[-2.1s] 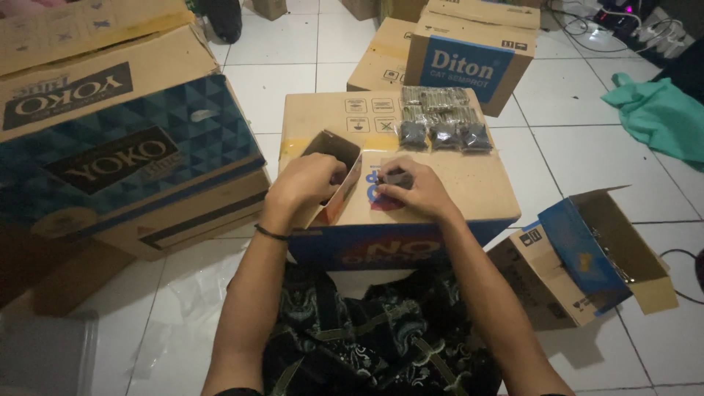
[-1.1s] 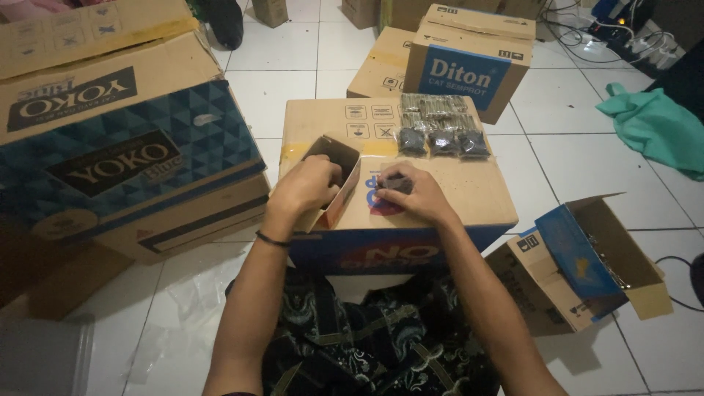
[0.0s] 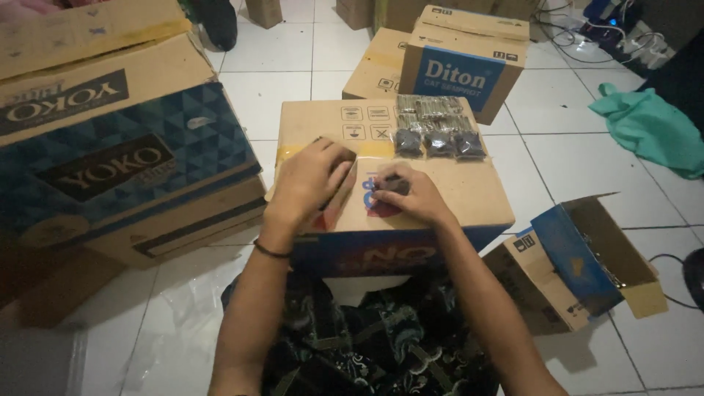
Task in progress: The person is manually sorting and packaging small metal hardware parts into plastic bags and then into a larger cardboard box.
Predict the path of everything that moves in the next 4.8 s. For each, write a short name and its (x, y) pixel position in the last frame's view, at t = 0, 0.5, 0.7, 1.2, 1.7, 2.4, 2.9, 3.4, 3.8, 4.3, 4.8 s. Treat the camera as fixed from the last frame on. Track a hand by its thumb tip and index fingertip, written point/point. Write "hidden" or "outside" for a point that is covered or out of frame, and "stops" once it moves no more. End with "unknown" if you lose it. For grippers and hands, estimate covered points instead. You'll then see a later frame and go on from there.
left hand: (350, 166)/(351, 158) (334, 194)/(335, 181) (335, 195)/(336, 183) (333, 183)/(334, 173) (327, 167)/(336, 162) (335, 170)/(337, 155) (334, 163)/(336, 159) (322, 187)/(317, 189) (320, 188)/(319, 182) (319, 199)/(319, 187) (321, 191)/(321, 188)

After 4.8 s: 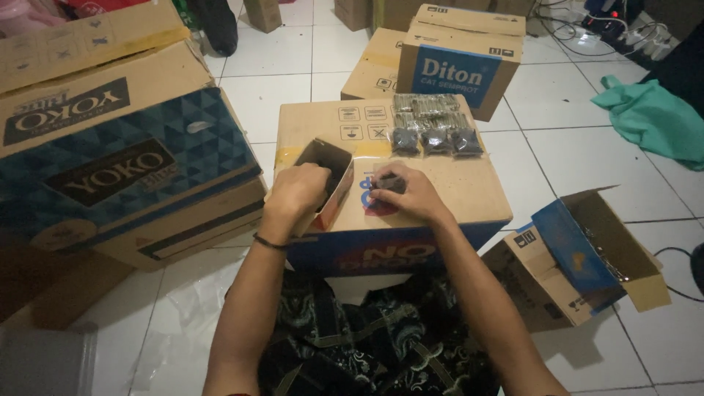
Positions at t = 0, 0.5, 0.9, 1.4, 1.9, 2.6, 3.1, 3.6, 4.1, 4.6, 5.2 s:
left hand: (318, 192)/(318, 189) (322, 187)/(320, 177) (383, 168)/(374, 160) (327, 168)/(330, 157) (327, 195)/(322, 188) (327, 191)/(323, 176) (328, 201)/(326, 193) (325, 176)/(333, 171) (364, 161)/(366, 152) (364, 168)/(365, 161) (333, 197)/(335, 188)

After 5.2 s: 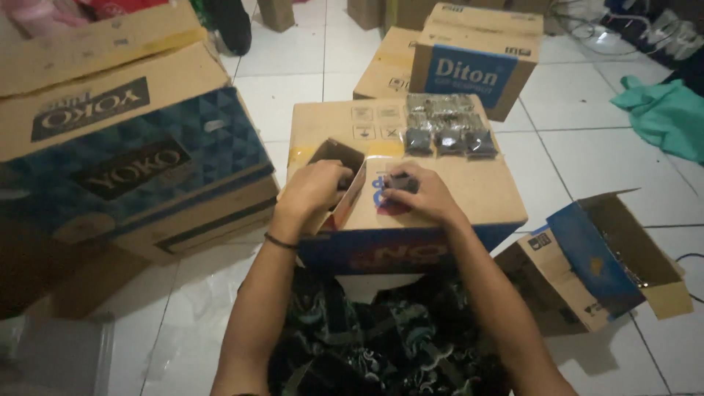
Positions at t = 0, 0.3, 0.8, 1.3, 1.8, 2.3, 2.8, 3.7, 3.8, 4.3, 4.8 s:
left hand: (347, 194)/(349, 185) (348, 198)/(349, 187) (348, 195)/(346, 183) (346, 197)/(338, 189) (345, 184)/(339, 183) (384, 163)/(380, 158) (364, 160)/(368, 147) (343, 179)/(334, 183) (343, 179)/(335, 182) (345, 173)/(341, 174) (378, 164)/(377, 158)

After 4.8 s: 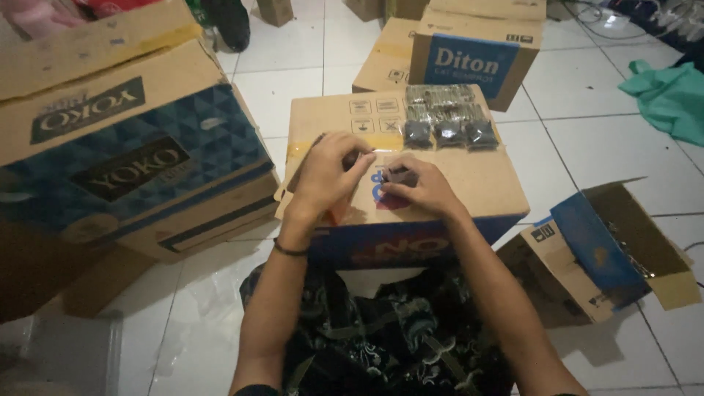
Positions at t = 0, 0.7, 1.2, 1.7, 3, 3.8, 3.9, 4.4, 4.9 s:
left hand: (373, 159)/(372, 153) (338, 182)/(336, 177) (341, 191)/(336, 183) (340, 190)/(342, 182) (402, 172)/(401, 163) (339, 196)/(339, 190) (339, 191)/(338, 186) (406, 156)/(398, 148) (339, 184)/(339, 174)

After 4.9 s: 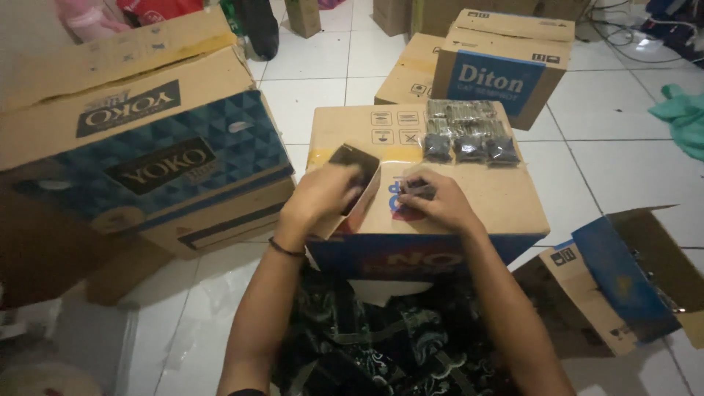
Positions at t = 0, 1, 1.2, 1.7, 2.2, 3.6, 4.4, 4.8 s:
left hand: (357, 192)/(357, 182) (357, 190)/(356, 188) (362, 169)/(361, 164) (391, 171)/(392, 168) (345, 199)/(347, 177) (346, 191)/(346, 187) (425, 171)/(420, 166) (436, 194)/(431, 180)

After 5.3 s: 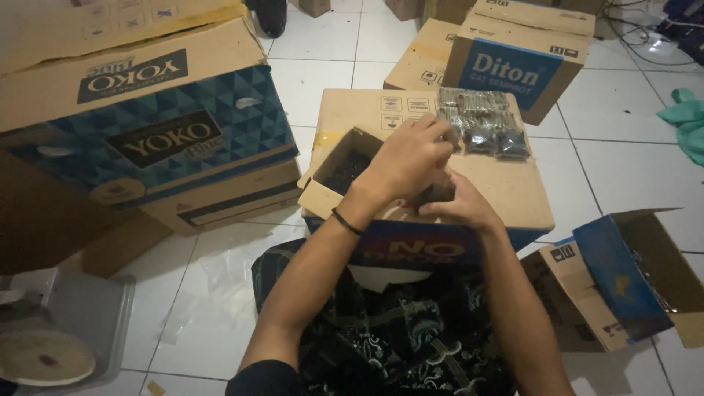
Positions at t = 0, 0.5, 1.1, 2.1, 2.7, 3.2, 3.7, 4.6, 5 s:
left hand: (448, 171)/(441, 161) (434, 195)/(434, 184) (443, 186)/(431, 148) (438, 198)/(433, 173) (428, 203)/(421, 168) (351, 175)/(353, 173) (361, 146)/(368, 138) (435, 184)/(433, 177) (439, 185)/(439, 176)
right hand: (415, 215)/(415, 178) (420, 212)/(420, 188) (424, 187)/(430, 169) (427, 200)/(436, 173) (426, 201)/(427, 176) (423, 201)/(425, 177) (424, 202)/(426, 179) (442, 189)/(445, 180) (448, 185)/(453, 180)

